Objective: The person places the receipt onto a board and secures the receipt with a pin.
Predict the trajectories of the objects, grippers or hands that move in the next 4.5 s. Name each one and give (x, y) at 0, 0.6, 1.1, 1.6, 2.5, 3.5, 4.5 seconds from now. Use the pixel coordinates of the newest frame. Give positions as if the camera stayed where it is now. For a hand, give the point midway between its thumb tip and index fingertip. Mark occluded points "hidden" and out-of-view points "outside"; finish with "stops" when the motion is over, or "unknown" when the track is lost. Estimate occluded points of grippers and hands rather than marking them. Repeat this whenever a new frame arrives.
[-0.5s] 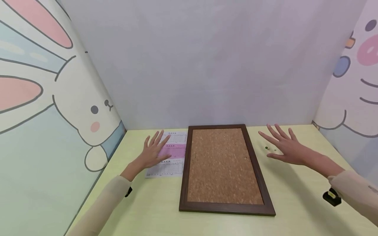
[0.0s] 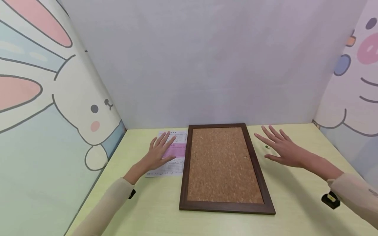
left hand: (174, 148) (183, 153) (189, 156) (193, 160) (196, 166) (186, 158) (155, 134)
right hand: (263, 147) (254, 153) (249, 155) (243, 160) (243, 168) (250, 164) (250, 166)

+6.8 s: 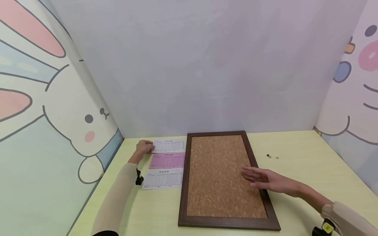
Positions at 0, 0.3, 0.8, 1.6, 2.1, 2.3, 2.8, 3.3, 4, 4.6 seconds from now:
white receipt: (168, 146) (166, 145) (159, 144) (171, 145) (189, 149) (197, 151) (211, 161) (218, 169) (218, 172) (222, 174)
left hand: (152, 147) (148, 147) (140, 148) (151, 150) (169, 153) (177, 155) (190, 162) (196, 168) (197, 170) (199, 173)
right hand: (249, 178) (250, 178) (251, 177) (253, 178) (252, 177) (251, 177) (248, 176) (241, 174) (241, 178) (246, 178)

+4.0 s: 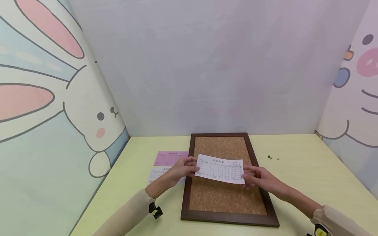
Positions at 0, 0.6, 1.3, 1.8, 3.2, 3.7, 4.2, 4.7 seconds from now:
white receipt: (220, 169) (223, 171) (224, 168) (227, 167) (222, 147) (218, 142) stops
left hand: (200, 167) (201, 170) (202, 168) (205, 167) (203, 150) (202, 144) stops
right hand: (242, 175) (246, 175) (246, 173) (249, 169) (242, 149) (236, 143) stops

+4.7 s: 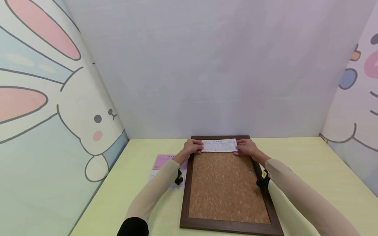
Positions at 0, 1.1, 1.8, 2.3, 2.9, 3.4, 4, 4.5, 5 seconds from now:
small orange pushpin: (274, 163) (274, 163) (274, 163) hidden hidden hidden (273, 163) (268, 161) (262, 154)
right hand: (238, 146) (242, 147) (260, 146) (273, 156) (276, 167) (279, 167) (277, 167) (271, 164) (265, 158)

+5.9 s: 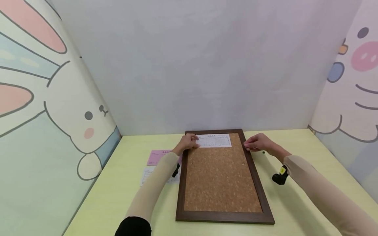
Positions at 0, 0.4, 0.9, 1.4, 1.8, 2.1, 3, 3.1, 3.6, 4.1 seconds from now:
small orange pushpin: (245, 144) (237, 139) (222, 136) (213, 134) stops
right hand: (247, 147) (239, 142) (223, 139) (214, 136) stops

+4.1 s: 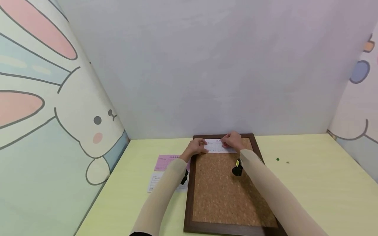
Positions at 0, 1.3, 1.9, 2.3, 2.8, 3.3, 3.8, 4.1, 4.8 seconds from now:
pink receipt: (165, 162) (165, 162) (165, 162) (165, 162) (165, 162) (165, 162) (174, 169) stops
left hand: (208, 149) (208, 149) (198, 143) (183, 147) (164, 157) (158, 161) (160, 161) (159, 163) (153, 161)
right hand: (224, 142) (223, 144) (229, 148) (227, 155) (225, 159) (224, 162) (226, 160) (225, 163) (224, 163)

